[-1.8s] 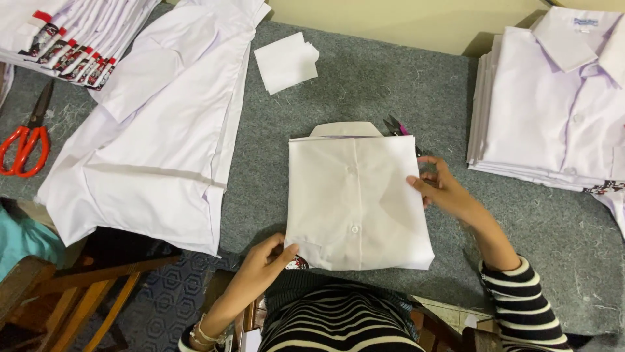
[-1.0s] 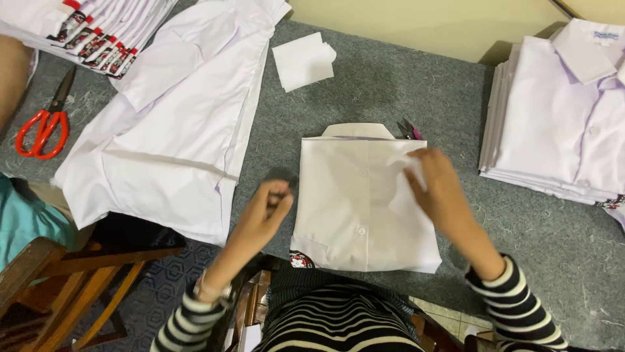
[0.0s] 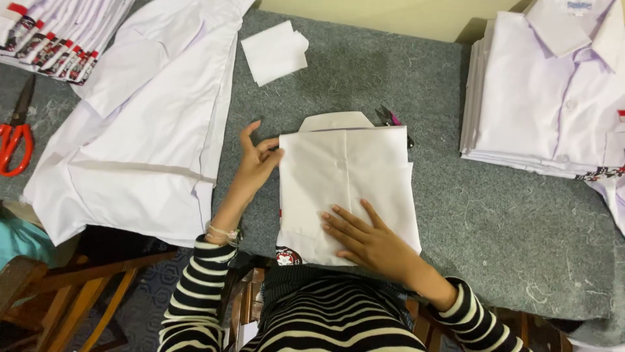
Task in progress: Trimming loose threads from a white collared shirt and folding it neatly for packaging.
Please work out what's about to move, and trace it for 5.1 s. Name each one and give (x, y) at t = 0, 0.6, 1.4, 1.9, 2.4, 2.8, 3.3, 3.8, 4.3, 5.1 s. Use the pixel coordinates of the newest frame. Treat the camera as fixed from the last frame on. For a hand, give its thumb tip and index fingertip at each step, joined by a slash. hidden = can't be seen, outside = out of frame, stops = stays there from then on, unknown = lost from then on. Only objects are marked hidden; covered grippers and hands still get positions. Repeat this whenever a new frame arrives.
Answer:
left hand: (280, 150)/(259, 124) (281, 253)/(283, 252) (284, 271)/(269, 240) (335, 223)/(329, 182) (339, 209)/(330, 168) (339, 183)/(331, 146) (338, 187)/(331, 150) (342, 199)/(346, 167) (397, 139)/(389, 130) (390, 130)/(390, 139)
right hand: (336, 255)/(324, 228) (422, 255)/(418, 252) (418, 254)/(428, 256) (342, 232)/(350, 193) (358, 204)/(360, 172) (348, 179)/(367, 141) (360, 174)/(372, 143) (422, 177)/(421, 165) (408, 180)/(406, 171) (403, 138)/(402, 137)

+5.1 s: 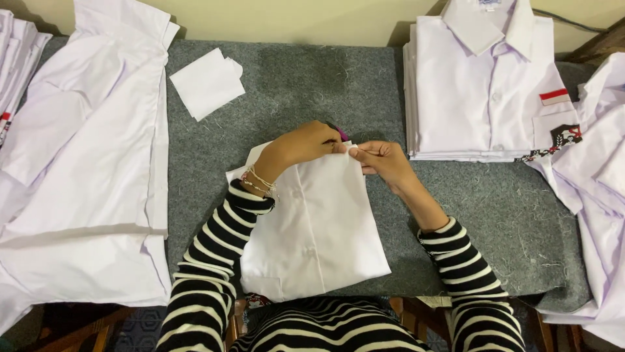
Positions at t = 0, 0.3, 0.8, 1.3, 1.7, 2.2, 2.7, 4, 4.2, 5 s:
left hand: (335, 147)/(338, 155) (338, 147)/(337, 152) (337, 167)/(341, 160) (337, 171)/(344, 166) (348, 158)/(347, 144) (354, 150)/(350, 141) (236, 169)/(237, 173) (238, 187)/(230, 177) (222, 189)/(224, 178) (243, 298)/(246, 310)
right hand: (349, 152)/(350, 150) (350, 153)/(353, 149) (364, 178)/(359, 173) (357, 184)/(347, 175) (354, 184)/(348, 175) (361, 168)/(357, 161) (353, 176)/(355, 170) (344, 166)/(344, 149) (349, 163)/(349, 145) (242, 217)/(222, 194)

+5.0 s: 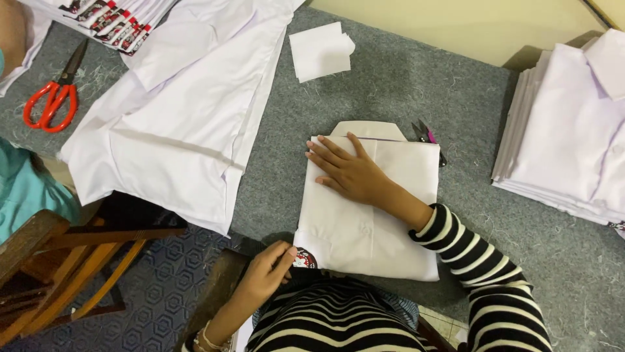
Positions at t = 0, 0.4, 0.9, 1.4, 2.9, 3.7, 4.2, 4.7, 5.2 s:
left hand: (293, 252)/(292, 264) (295, 255)/(287, 268) (298, 252)/(303, 255) (330, 213)/(337, 199) (372, 183)/(381, 151) (365, 187)/(352, 146) (381, 172)/(391, 145) stops
right hand: (318, 180)/(307, 152) (318, 179)/(308, 154) (321, 177)/(308, 154) (371, 201)/(357, 182) (373, 181)/(384, 149) (385, 174)/(413, 146) (348, 233)/(363, 198) (346, 237)/(361, 202) (389, 249)/(403, 218)

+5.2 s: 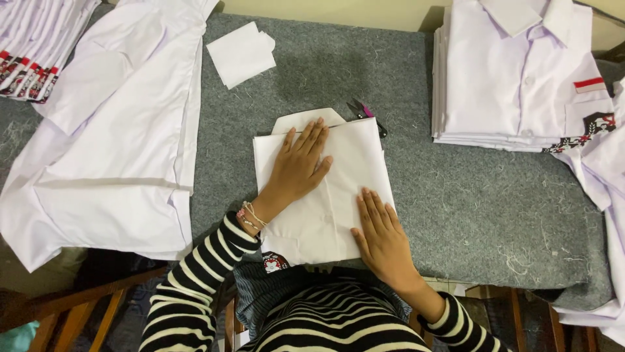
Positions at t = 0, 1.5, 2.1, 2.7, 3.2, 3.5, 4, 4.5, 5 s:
folded white collared shirt: (324, 193) (327, 189) (325, 188) (323, 189) (322, 191) (322, 191) (322, 192) (272, 171) (331, 184)
left hand: (330, 158)/(328, 127) (340, 163)/(340, 130) (292, 175)/(279, 139) (295, 170)/(280, 139) (277, 176)/(262, 145) (255, 187)/(251, 178) (267, 170)/(273, 168) (315, 136)/(291, 147) (398, 165)/(385, 168)
right hand: (351, 229)/(357, 196) (354, 154)/(354, 126) (291, 173)/(282, 145) (284, 279)/(261, 255) (315, 235)/(298, 224) (327, 203)/(317, 175) (325, 205)/(325, 173) (309, 173)/(281, 151) (412, 180)/(381, 178)

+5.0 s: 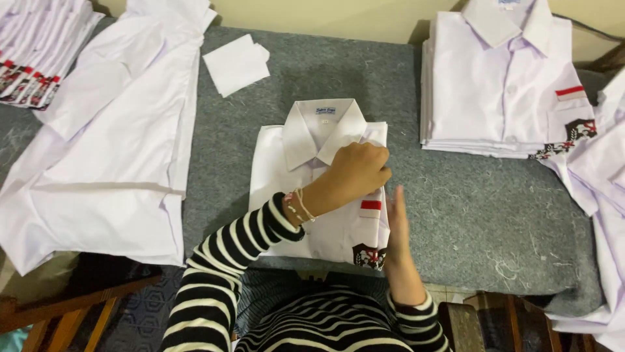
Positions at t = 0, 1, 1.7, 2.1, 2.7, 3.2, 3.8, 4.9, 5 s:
folded white collared shirt: (320, 188) (320, 189) (324, 189) (325, 188) (324, 186) (310, 205) (288, 165) (290, 151) (289, 150)
black and purple thread snips: (357, 121) (357, 121) (357, 121) (357, 121) (357, 121) (357, 121) (357, 121) (388, 171) (378, 180)
left hand: (386, 169)/(373, 172) (257, 211)/(255, 210) (264, 243)/(257, 226) (261, 237)/(259, 220) (319, 217)/(321, 200) (267, 179)/(258, 180) (229, 166)/(218, 157) (341, 197)/(334, 193) (341, 197)/(334, 193)
right hand: (398, 184)/(371, 183) (382, 250)/(391, 220) (370, 268)/(366, 245) (363, 258)/(364, 251) (383, 194)/(397, 176) (352, 196)/(370, 172) (344, 157)/(348, 128) (362, 190)/(381, 168) (355, 196)/(375, 176)

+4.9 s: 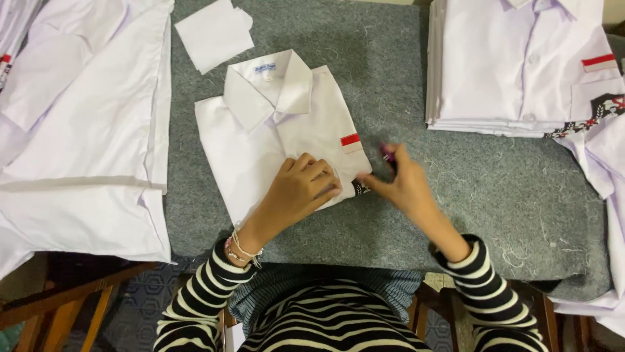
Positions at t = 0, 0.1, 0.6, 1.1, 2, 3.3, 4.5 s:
black and purple thread snips: (389, 158) (378, 168) (385, 184) (366, 202) (363, 200) (382, 195) (380, 195)
left hand: (337, 189)/(330, 184) (338, 189)/(329, 185) (337, 184)/(325, 183) (336, 185)/(328, 184) (340, 184)/(327, 184) (331, 204)/(341, 180) (337, 160)/(328, 160)
right hand: (360, 180)/(382, 154) (353, 186)/(374, 163) (371, 187)/(378, 173) (359, 208)/(365, 198) (357, 204)/(359, 196) (367, 198)/(376, 180) (367, 199)/(375, 184)

